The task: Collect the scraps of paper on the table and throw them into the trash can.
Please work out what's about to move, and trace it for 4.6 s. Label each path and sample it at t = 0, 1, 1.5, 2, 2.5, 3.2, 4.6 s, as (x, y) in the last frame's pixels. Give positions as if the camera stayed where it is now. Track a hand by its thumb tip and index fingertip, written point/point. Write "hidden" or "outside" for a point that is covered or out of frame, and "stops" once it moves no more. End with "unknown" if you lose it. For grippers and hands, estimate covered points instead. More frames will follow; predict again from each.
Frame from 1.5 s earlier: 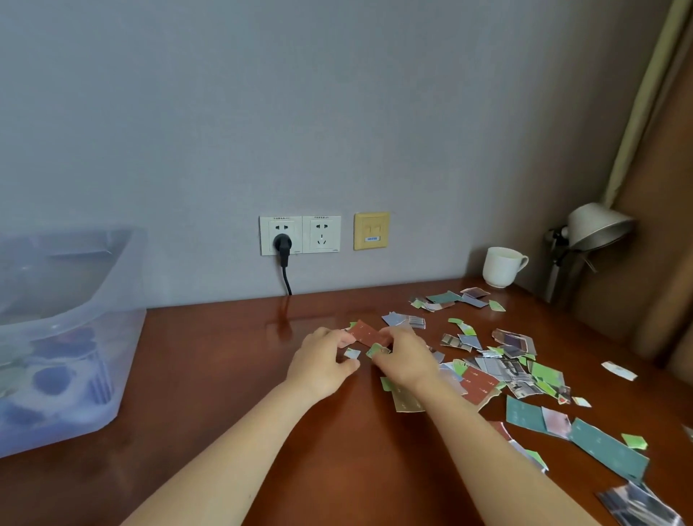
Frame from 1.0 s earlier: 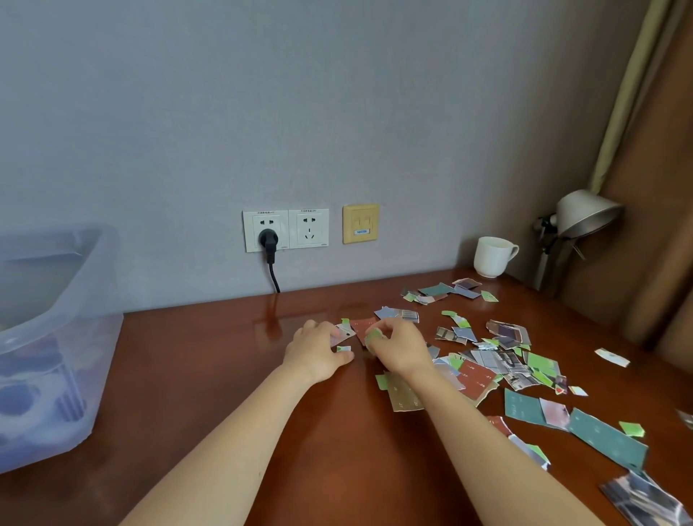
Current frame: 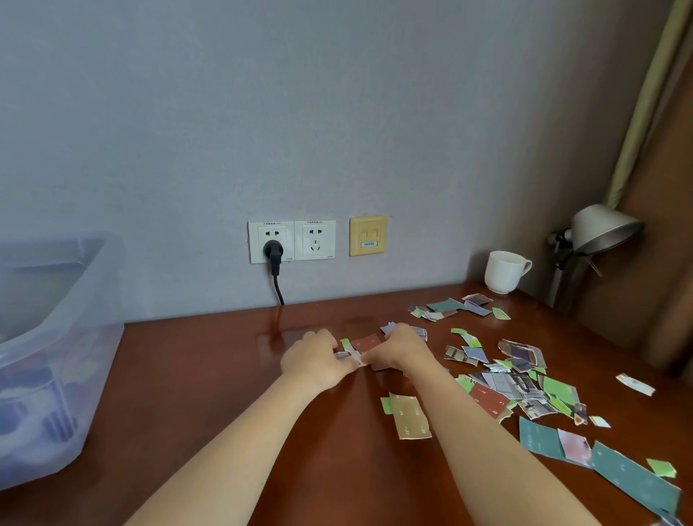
reddish-brown paper scrap bunch: (367, 345) (413, 359) (431, 361) (430, 362) (387, 341) hidden (375, 415)
tan paper scrap bunch: (409, 416) (409, 416) (408, 415) (400, 405) (328, 369) hidden (297, 446)
left hand: (355, 355)/(334, 346) (348, 354)/(350, 350) (412, 411)/(388, 387) (399, 403)/(386, 396) (327, 357)/(331, 343) (323, 356)/(337, 347) (311, 396)/(313, 414)
right hand: (360, 361)/(375, 350) (402, 352)/(395, 345) (428, 382)/(415, 373) (430, 384)/(412, 371) (374, 356)/(369, 346) (362, 350)/(364, 347) (353, 405)/(357, 403)

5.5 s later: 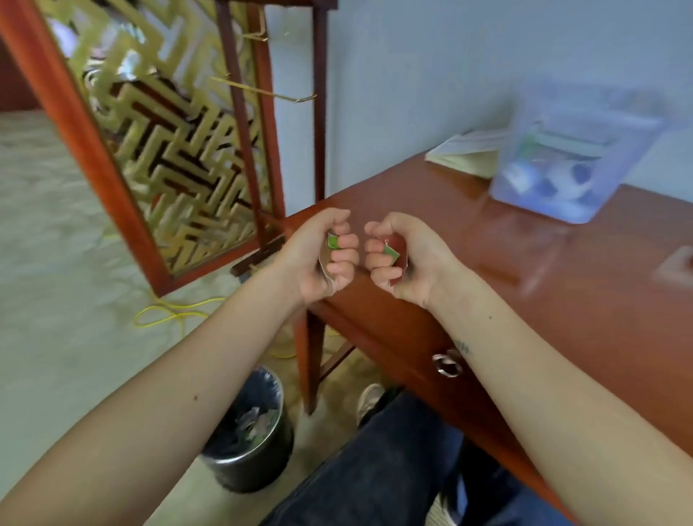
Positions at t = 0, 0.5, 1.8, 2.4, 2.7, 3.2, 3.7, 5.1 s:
reddish-brown paper scrap bunch: (394, 258) (282, 337) (239, 427) (239, 427) hidden hidden hidden hidden
tan paper scrap bunch: (328, 256) (197, 346) (227, 415) hidden hidden hidden hidden hidden
left hand: (351, 217)/(337, 232) (225, 312)/(210, 327) (234, 320)/(236, 320) (400, 250)/(409, 248) (636, 264)/(645, 269) outside outside outside
right hand: (373, 235)/(377, 231) (235, 330)/(232, 329) (252, 330)/(248, 325) (418, 277)/(405, 263) (656, 310)/(646, 287) outside outside outside

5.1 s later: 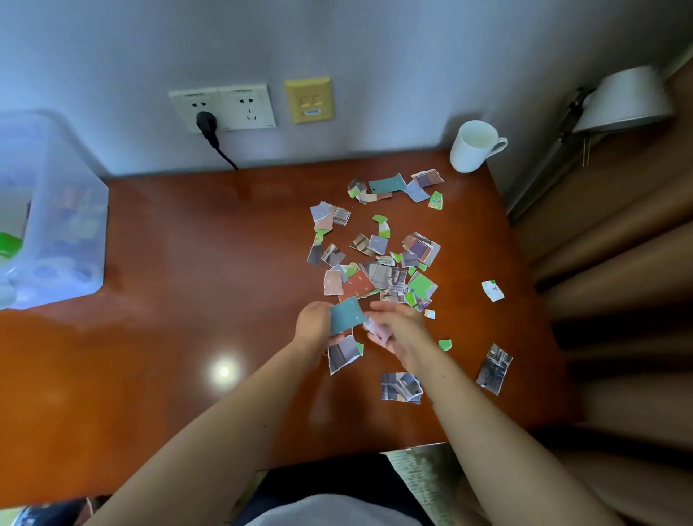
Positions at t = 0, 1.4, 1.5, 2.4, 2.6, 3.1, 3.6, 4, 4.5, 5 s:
teal and pink paper scrap bunch: (346, 316) (323, 346) (325, 339) (318, 367) (315, 368) (316, 366) (312, 360) (332, 362) (349, 364) (365, 367)
gray printed paper scrap bunch: (343, 354) (345, 349) (354, 340) hidden hidden hidden hidden (404, 344) (465, 355) (465, 348)
left hand: (335, 311)/(341, 310) (326, 317)/(332, 319) (315, 309)/(326, 318) (342, 328)/(336, 333) (341, 328)/(336, 335) (345, 324)/(344, 330) (343, 320)/(344, 327) (366, 317)/(369, 324) (418, 359)/(422, 335) (415, 365)/(418, 331)
right hand: (370, 321)/(368, 307) (350, 339)/(353, 338) (361, 329)/(352, 322) (350, 343)/(370, 327) (354, 341)/(370, 326) (356, 339)/(369, 322) (360, 339)/(365, 323) (396, 323)/(391, 323) (459, 344)/(452, 335) (447, 349)/(446, 335)

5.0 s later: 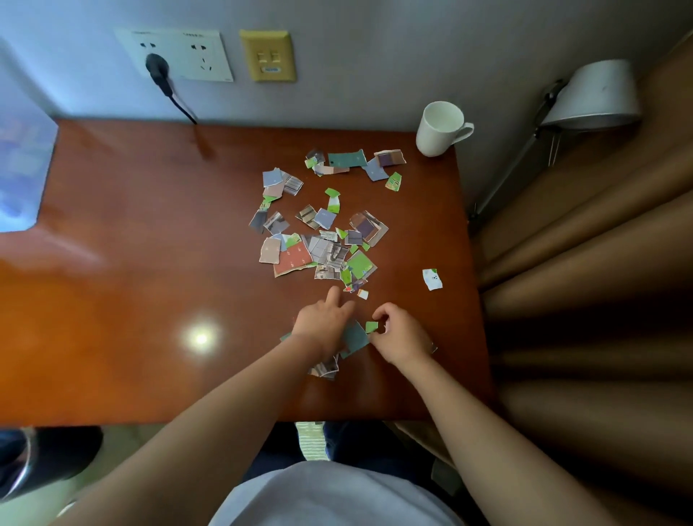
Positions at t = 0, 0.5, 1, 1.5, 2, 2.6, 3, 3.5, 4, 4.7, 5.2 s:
teal and pink paper scrap bunch: (287, 338) (289, 335) (345, 319) (308, 365) (246, 375) (335, 361) (389, 370) (352, 344) (350, 346) (402, 348) (392, 306)
long teal paper scrap: (354, 338) (356, 340) (346, 319) (308, 365) (320, 364) (335, 362) (390, 370) hidden hidden (403, 348) (393, 305)
gray printed paper scrap bunch: (386, 331) (390, 326) (388, 341) (358, 349) (329, 357) (364, 336) (426, 352) (433, 378) (426, 374) (442, 362) (429, 305)
left hand: (337, 342)/(347, 310) (340, 342)/(356, 310) (336, 298)/(337, 304) (310, 335)/(302, 334) (313, 364)/(303, 340) (352, 335)/(340, 333) (412, 351)/(403, 332) (408, 357)/(418, 319) (406, 362)/(409, 322) (409, 322)/(408, 338) (397, 264)/(399, 299)
right hand: (372, 331)/(373, 316) (372, 328)/(376, 329) (379, 331)/(371, 324) (326, 363)/(336, 341) (323, 364)/(330, 342) (355, 333)/(360, 332) (434, 334)/(430, 330) (437, 352)/(437, 341) (434, 352)/(426, 343) (441, 341)/(431, 338) (432, 286)/(433, 274)

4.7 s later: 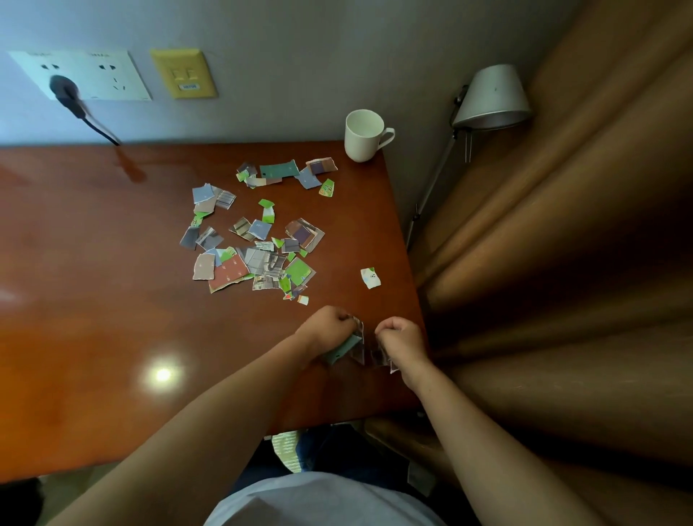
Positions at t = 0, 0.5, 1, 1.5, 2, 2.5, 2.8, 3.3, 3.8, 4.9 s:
teal and pink paper scrap bunch: (344, 347) (333, 312) (344, 302) (344, 306) (323, 293) (210, 311) (72, 348) outside outside outside
long teal paper scrap: (344, 347) (332, 307) (344, 292) (344, 296) (323, 282) (191, 317) (35, 365) outside outside outside
gray printed paper scrap bunch: (384, 356) (368, 302) (370, 294) (372, 292) (352, 282) (232, 288) (84, 318) outside outside outside
small white paper scrap: (370, 278) (370, 275) (368, 275) (369, 277) (340, 269) (213, 274) (57, 304) outside outside outside
left hand: (349, 321)/(348, 336) (332, 266)/(340, 300) (345, 253)/(342, 282) (346, 256)/(344, 286) (323, 248)/(334, 271) (193, 260)/(196, 284) (23, 293)/(27, 329) outside outside outside
right hand: (382, 335)/(372, 334) (369, 283)/(370, 272) (370, 276)/(372, 262) (370, 273)/(373, 270) (344, 264)/(343, 266) (211, 272)/(214, 277) (52, 303)/(54, 309) outside outside outside

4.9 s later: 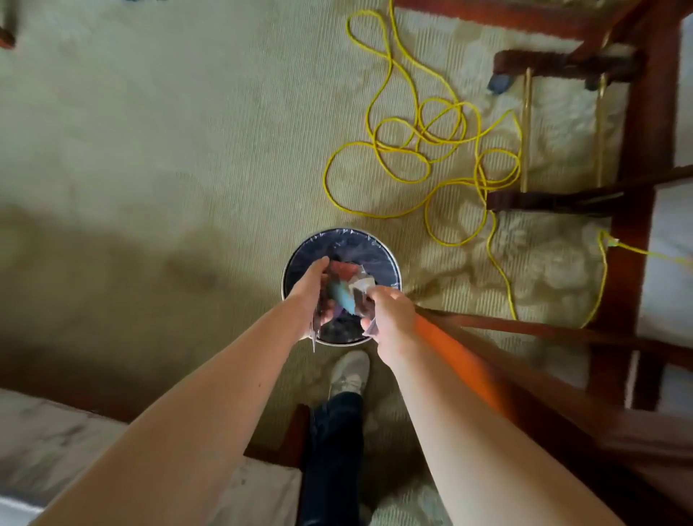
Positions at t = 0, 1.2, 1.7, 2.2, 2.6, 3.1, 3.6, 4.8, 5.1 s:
teal and pink paper scrap bunch: (334, 295) hidden (364, 435) (364, 435) hidden hidden hidden hidden hidden
left hand: (330, 260)/(342, 290) outside unknown
right hand: (368, 294)/(365, 291) outside unknown

